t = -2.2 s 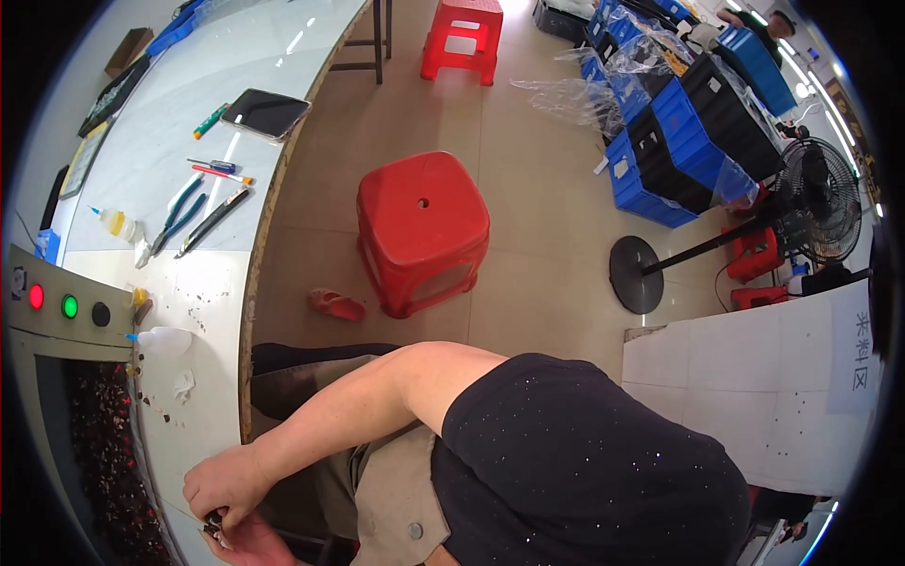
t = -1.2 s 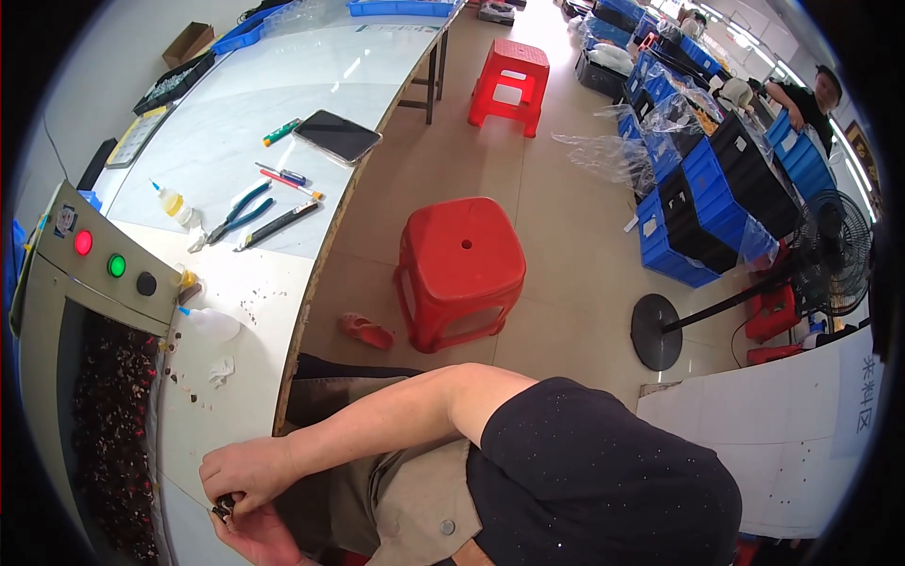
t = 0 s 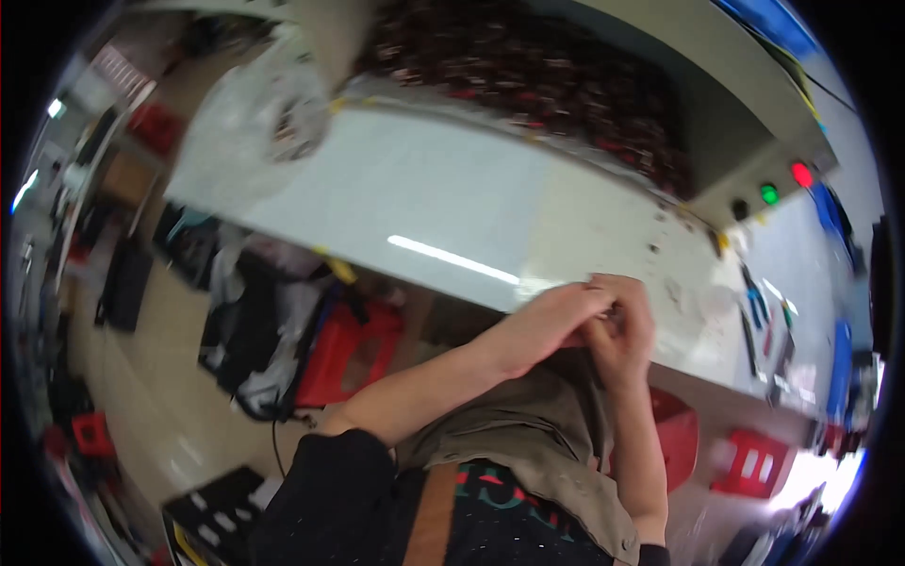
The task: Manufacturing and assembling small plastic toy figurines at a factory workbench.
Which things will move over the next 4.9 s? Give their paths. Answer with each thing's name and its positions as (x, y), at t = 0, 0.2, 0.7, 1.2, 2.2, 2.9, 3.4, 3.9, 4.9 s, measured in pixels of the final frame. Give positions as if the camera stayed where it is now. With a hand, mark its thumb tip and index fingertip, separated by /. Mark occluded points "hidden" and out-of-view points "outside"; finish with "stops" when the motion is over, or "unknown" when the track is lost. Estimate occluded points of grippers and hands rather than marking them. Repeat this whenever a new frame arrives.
small brown-haired toy figurine: (608, 311) (594, 311) (583, 313) (581, 303) (586, 312) (595, 331) (595, 332) (591, 325) (595, 324)
left hand: (599, 290)/(613, 305) (592, 290)/(609, 293) (579, 292)/(602, 300) (578, 282)/(597, 293) (577, 291)/(605, 305) (593, 317)/(615, 327) (591, 318)/(614, 327) (585, 304)/(608, 314) (591, 303)/(616, 317)
right hand: (584, 313)/(596, 289) (583, 323)/(599, 297) (576, 329)/(593, 320) (559, 317)/(580, 303) (574, 333)/(593, 321) (578, 349)/(599, 335) (577, 351)/(599, 336) (584, 346)/(603, 337) (582, 340)/(601, 329)

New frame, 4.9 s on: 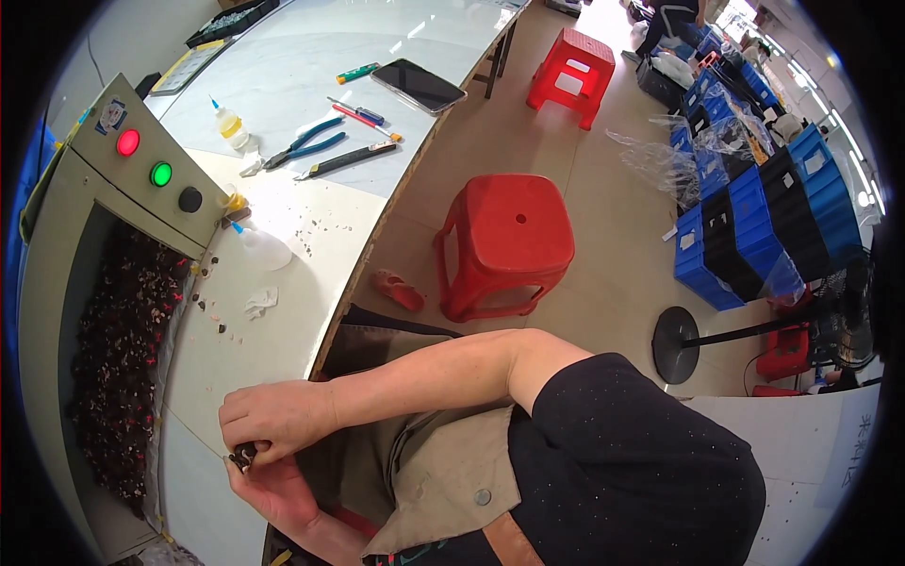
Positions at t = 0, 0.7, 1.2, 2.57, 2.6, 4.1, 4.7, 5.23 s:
left hand: (225, 463)/(239, 433) (222, 464)/(238, 436) (219, 462)/(236, 434) (234, 456)/(251, 439) (232, 456)/(248, 438) (232, 443)/(260, 418) (227, 465)/(247, 439) (234, 453)/(256, 426)
right hand: (259, 466)/(249, 447) (256, 466)/(245, 448) (257, 464)/(245, 447) (256, 397)/(239, 395) (256, 396)/(239, 392) (252, 402)/(242, 395) (248, 416)/(232, 408) (253, 415)/(236, 413)

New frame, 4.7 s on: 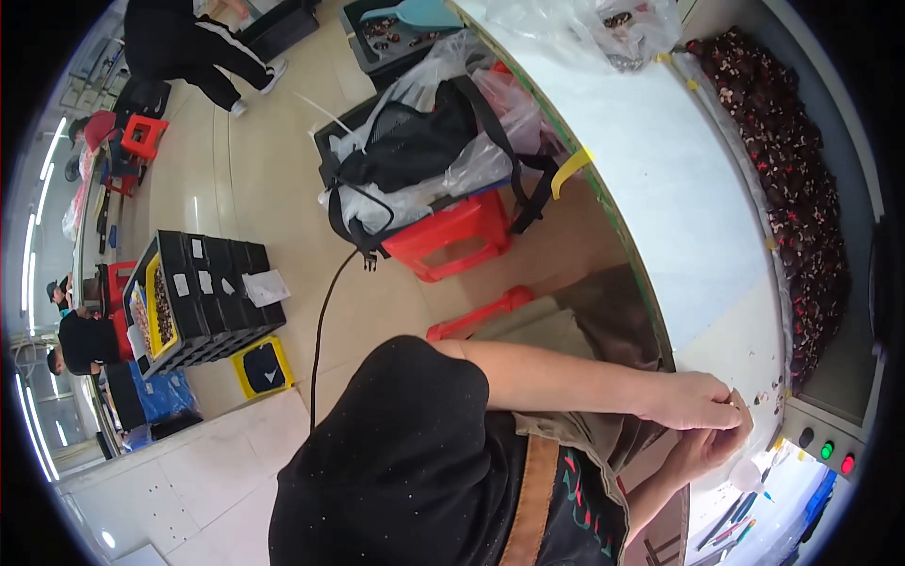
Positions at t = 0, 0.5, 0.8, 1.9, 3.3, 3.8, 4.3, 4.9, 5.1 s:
small brown-haired toy figurine: hidden hidden hidden hidden hidden hidden (700, 426) (631, 465) (629, 463)
left hand: (737, 422)/(723, 440) (731, 419)/(714, 430) (730, 419)/(713, 431) (729, 419)/(712, 431) (729, 418)/(712, 433) (731, 431)/(716, 444) (708, 425)/(706, 431) (612, 486)/(646, 455) (609, 479)/(642, 449)
right hand: (719, 407)/(734, 400) (713, 405)/(728, 397) (708, 405)/(723, 400) (712, 405)/(727, 398) (715, 406)/(729, 398) (708, 414)/(726, 410) (692, 417)/(726, 413) (616, 466)/(651, 473) (611, 466)/(649, 475)

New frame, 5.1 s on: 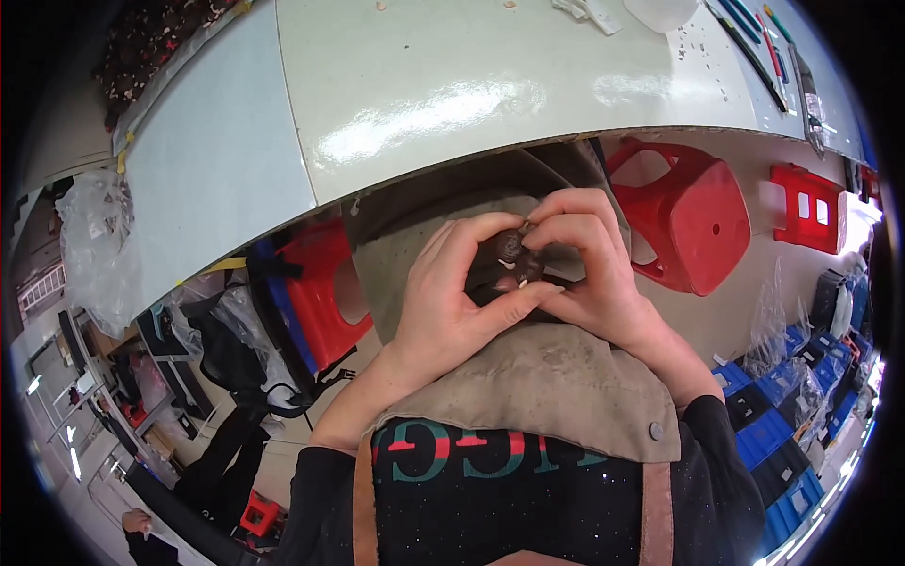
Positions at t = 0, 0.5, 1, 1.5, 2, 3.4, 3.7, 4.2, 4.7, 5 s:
small brown-haired toy figurine: (518, 258) (524, 238) (529, 235) (524, 232) (713, 92) (748, 202) hidden hidden hidden hidden
black crate with white liner: (152, 467) (152, 467) (152, 467) (152, 467) (152, 467) (152, 467) (152, 467) (707, 216) stops
red plastic stool: (682, 216) (682, 216) (682, 216) (682, 216) (682, 216) (682, 216) (682, 216) (682, 216) (682, 216) (617, 202)
left hand: (537, 291)/(510, 221) (537, 267)/(518, 216) (500, 218)/(525, 208) (484, 204)/(523, 207) (394, 177)/(413, 107) (490, 77)/(501, 39) (493, 76)/(494, 42) (491, 77)/(493, 39) (470, 77)/(471, 39) (490, 73)/(488, 36)
right hand: (516, 283)/(544, 237) (517, 264)/(539, 220) (529, 272)/(545, 216) (520, 266)/(542, 216) (744, 159)/(722, 70) (764, 188)/(755, 194) (703, 156)/(706, 158) (676, 197)/(689, 185) (659, 210)/(672, 196) (666, 232)/(662, 223)

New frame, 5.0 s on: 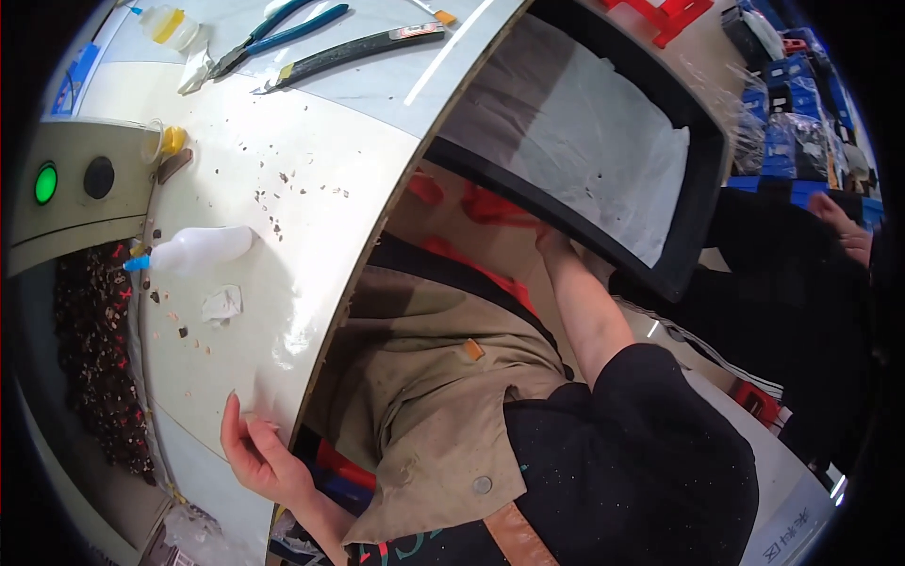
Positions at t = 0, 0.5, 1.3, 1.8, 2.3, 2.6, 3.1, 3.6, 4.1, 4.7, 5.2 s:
black crate with white liner: (573, 141) (573, 141) (573, 141) (599, 124) (587, 126) (592, 130) (586, 127) (578, 136) (593, 148) stops
left hand: (250, 423)/(226, 396) (259, 409)/(235, 387) (258, 425)/(235, 404) outside unknown
right hand: (556, 199)/(547, 194) (532, 181)/(525, 180) (505, 207)/(510, 198) (525, 205)/(540, 177) (516, 219)/(530, 193) (517, 219)/(531, 196) (512, 216)/(525, 190) (510, 241)/(530, 202) (273, 517)/(261, 512) (247, 472)/(234, 478) (238, 520)/(232, 526)

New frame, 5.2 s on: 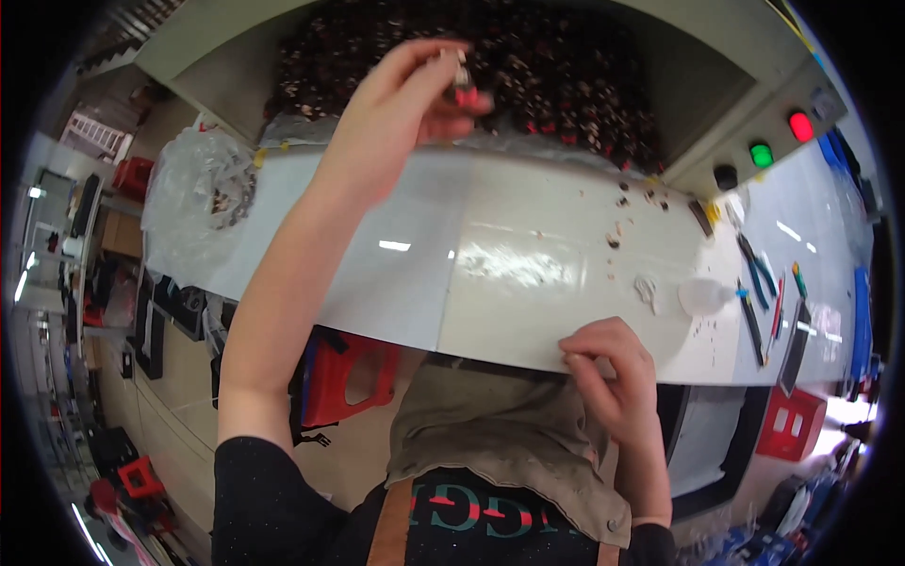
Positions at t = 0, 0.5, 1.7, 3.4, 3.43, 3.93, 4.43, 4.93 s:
small brown-haired toy figurine: (462, 79) (556, 426) (549, 421) (553, 417) stops
left hand: (453, 58)/(469, 51) (551, 432)/(580, 400) (536, 405)/(557, 396) (539, 420)/(564, 391) (539, 419)/(564, 390) (543, 426)/(566, 393) (538, 410)/(560, 382) (538, 406)/(561, 388)
right hand: (572, 367)/(566, 363) outside (545, 441)/(566, 423) (542, 437)/(556, 431) (542, 437)/(556, 431) (543, 437)/(556, 432) (542, 435)/(572, 419) (543, 432)/(567, 421)

